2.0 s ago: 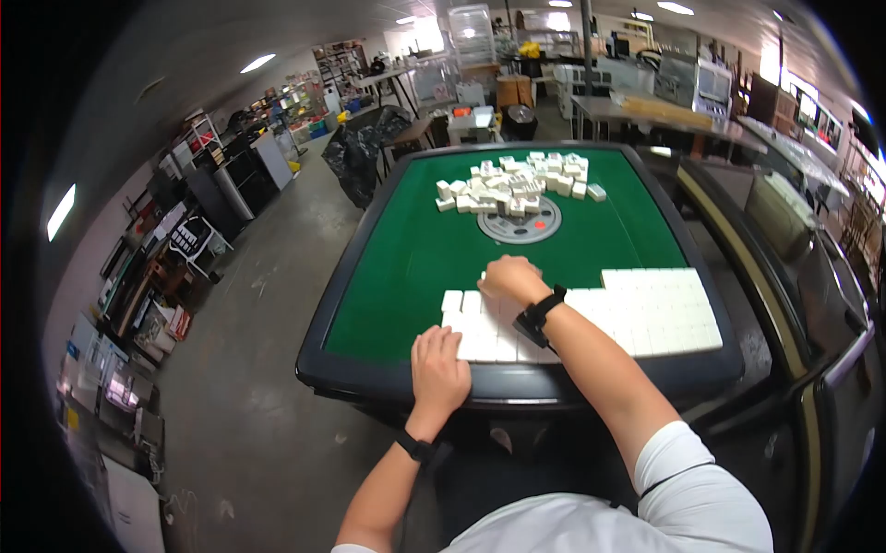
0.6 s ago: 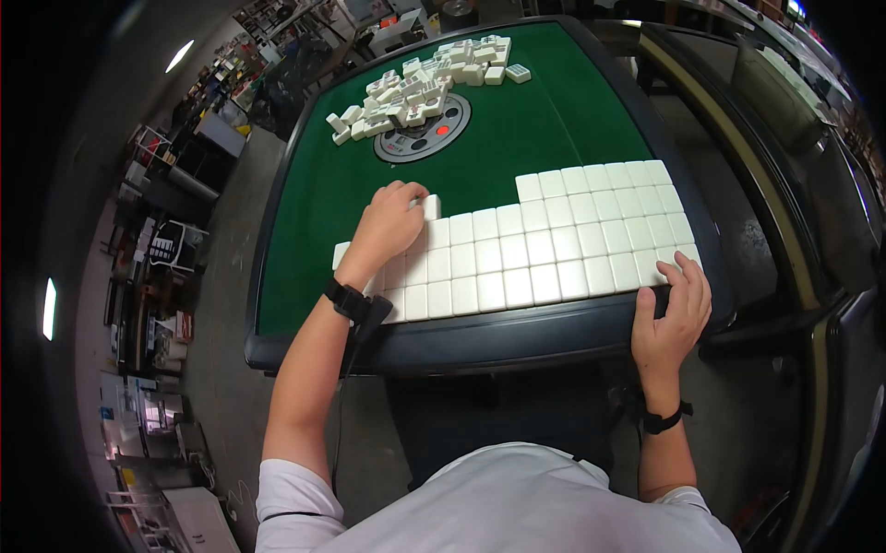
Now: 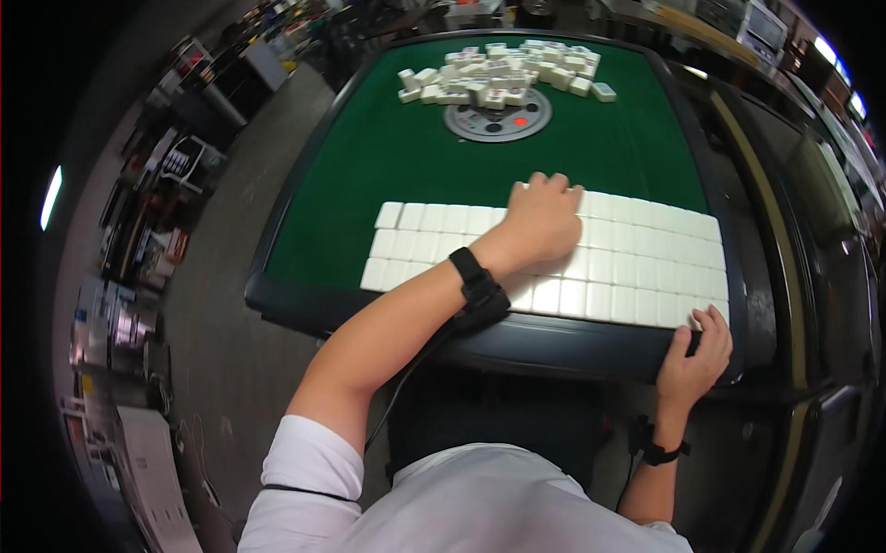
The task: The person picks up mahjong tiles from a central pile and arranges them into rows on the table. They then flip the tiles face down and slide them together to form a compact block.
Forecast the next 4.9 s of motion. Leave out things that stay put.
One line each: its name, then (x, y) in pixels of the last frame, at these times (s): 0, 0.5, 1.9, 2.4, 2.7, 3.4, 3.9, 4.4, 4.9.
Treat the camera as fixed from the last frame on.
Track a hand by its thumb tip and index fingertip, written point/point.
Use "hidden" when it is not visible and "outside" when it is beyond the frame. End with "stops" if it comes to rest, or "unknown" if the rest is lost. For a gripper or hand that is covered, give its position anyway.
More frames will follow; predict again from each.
short row of white mahjong tiles: (563, 200) (545, 198) (545, 198) (545, 198) (545, 198) (545, 198) (545, 198) hidden hidden
pair of white mahjong tiles: hidden hidden hidden (499, 95) (485, 95) (479, 152) (486, 145) (475, 152) (480, 193)
left hand: (565, 216)/(574, 195) (381, 201)/(391, 204) (356, 286)/(341, 248) (342, 293)/(332, 253) (341, 296)/(332, 255) (338, 297)/(337, 262) (340, 297)/(340, 266) stops
right hand: (684, 328)/(697, 313) (686, 326)/(701, 310) (562, 162)/(576, 140) (514, 103)/(515, 98) (482, 104)/(511, 82) (464, 135)/(493, 141) (494, 137)/(518, 137) (465, 138)/(494, 136) (475, 187)/(497, 181)

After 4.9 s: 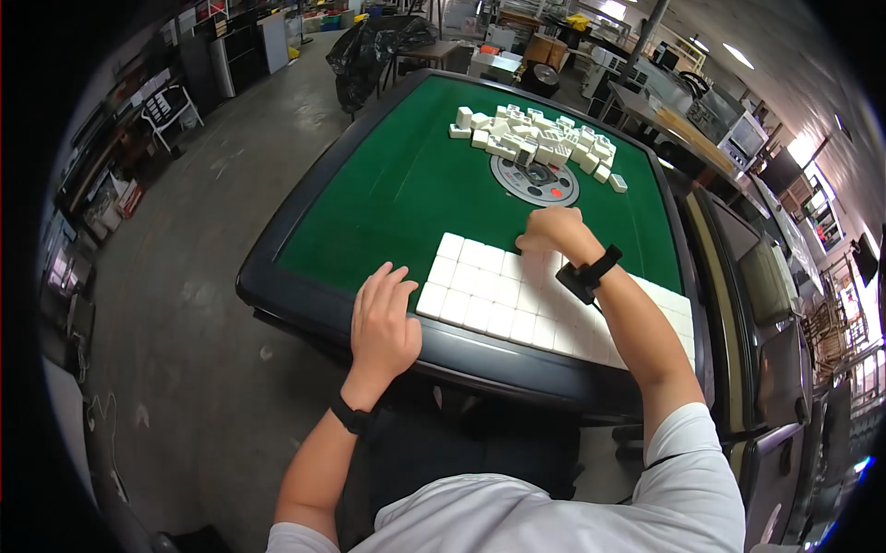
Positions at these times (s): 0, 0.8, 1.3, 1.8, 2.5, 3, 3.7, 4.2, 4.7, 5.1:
pair of white mahjong tiles: hidden (549, 154) (547, 152) (500, 212) (506, 241) stops
pair of white mahjong tiles: hidden hidden hidden hidden hidden hidden (528, 142) (532, 136) (463, 204) (472, 204)
right hand: (528, 241)/(541, 241) (543, 154)/(565, 144) (539, 149)/(560, 141) (485, 195)/(506, 203) (497, 227)/(504, 228) (521, 171)/(532, 171) (521, 141)/(537, 139) (531, 127)/(543, 123) (447, 192)/(463, 198) (459, 188)/(467, 187)

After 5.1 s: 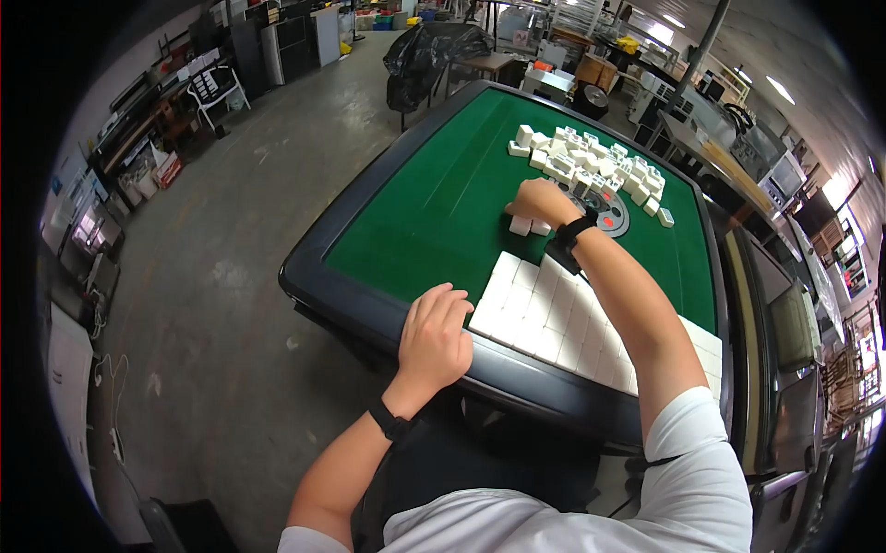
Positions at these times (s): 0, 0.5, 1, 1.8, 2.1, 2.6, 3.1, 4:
pair of white mahjong tiles: (529, 225) (520, 251) (513, 265) (524, 249) stops
white mahjong tile: hidden hidden hidden hidden (580, 187) (580, 178) (549, 212) (550, 211)
white mahjong tile: hidden hidden hidden hidden hidden (582, 193) (569, 233) (560, 220)
left hand: (456, 330)/(465, 310) (460, 331)/(469, 301) (461, 332)/(471, 301) (483, 337)/(479, 295) (479, 337)/(479, 289) (475, 337)/(479, 289) (474, 337)/(478, 295) (469, 335)/(474, 295)
right hand: (517, 207)/(524, 206) (509, 236)/(522, 236) (494, 259)/(521, 251) (548, 178)/(564, 169) (575, 174)/(587, 169) (583, 180)/(584, 176) (566, 223)/(558, 199) (542, 208)/(555, 202)

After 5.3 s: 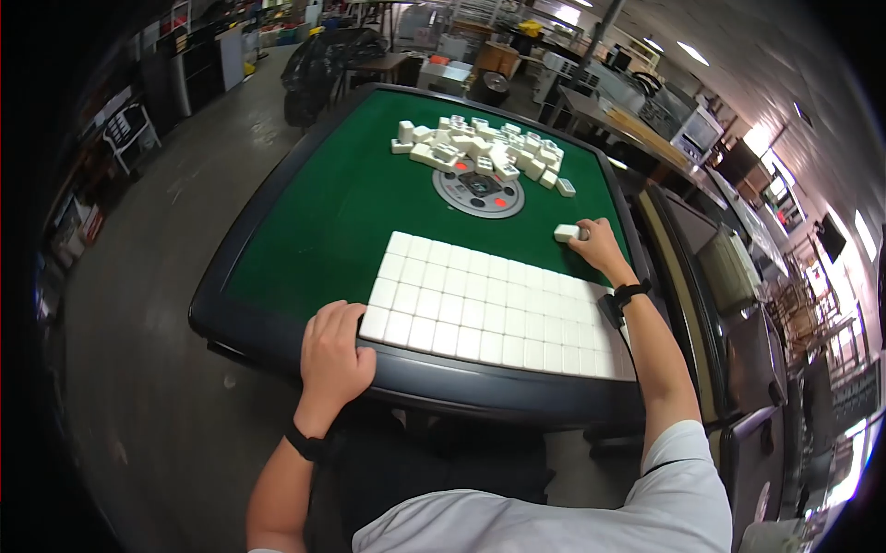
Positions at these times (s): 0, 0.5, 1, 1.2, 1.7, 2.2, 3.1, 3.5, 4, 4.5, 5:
white mahjong tile: (566, 232) (560, 232) (553, 232) (557, 240) (543, 259) (569, 270) hidden hidden hidden hidden hidden
white mahjong tile: (583, 234) (589, 243) (577, 241) (575, 254) (562, 266) (587, 276) hidden hidden hidden hidden hidden
white mahjong tile: hidden hidden hidden hidden hidden hidden (482, 164) (480, 158) (476, 226) (451, 210) (451, 210)
right hand: (573, 238)/(582, 228) (585, 244)/(592, 235) (558, 229)/(573, 235) (561, 239)/(576, 246) (558, 258)/(547, 249) (565, 269)/(569, 263) (552, 210)/(561, 196) (470, 164)/(493, 148) (485, 238)/(471, 207) (506, 232)/(506, 204) (484, 212)/(476, 194)

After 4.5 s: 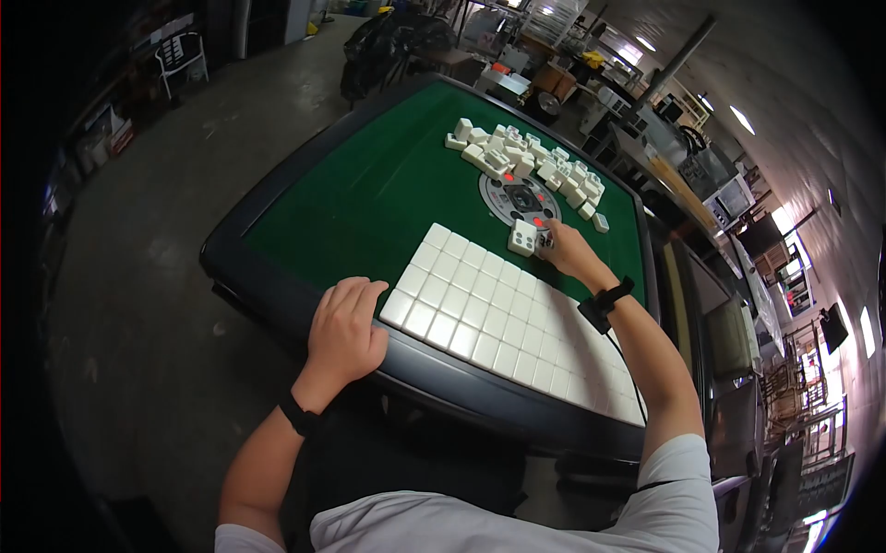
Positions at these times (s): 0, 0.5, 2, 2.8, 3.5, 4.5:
white mahjong tile: (522, 245) (522, 245) (526, 259) (539, 247) (569, 277) (621, 316)
right hand: (540, 252)/(546, 225) (524, 227)/(520, 207) (526, 259)/(527, 233) (538, 251)/(537, 220) (566, 268)/(568, 247) (618, 305)/(621, 305)

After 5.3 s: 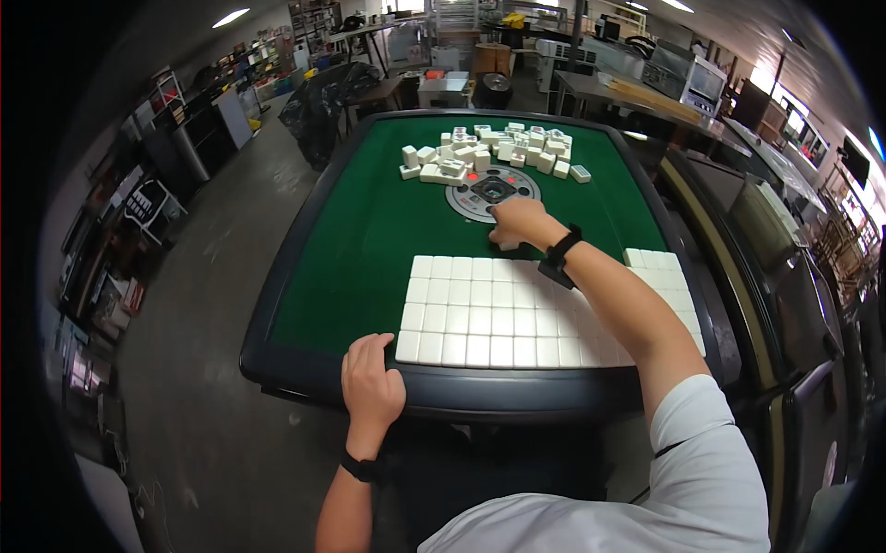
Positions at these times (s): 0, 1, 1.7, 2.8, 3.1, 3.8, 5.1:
white mahjong tile: (508, 242) (619, 258) stops
short row of white mahjong tiles: hidden (549, 161) (534, 171) (544, 205) (538, 209) (559, 253) (588, 256)
left hand: (384, 371)/(389, 339) (388, 373)/(390, 338) (391, 370)/(392, 336) (383, 369)/(388, 337) (383, 368)/(389, 337) (384, 369)/(389, 342) (452, 190)/(448, 173)
right hand: (497, 237)/(504, 225) (574, 200)/(583, 194) (533, 168)/(541, 161) (555, 210)/(549, 194) (513, 202)/(530, 193) (541, 253)/(552, 243) (704, 337)/(716, 314)

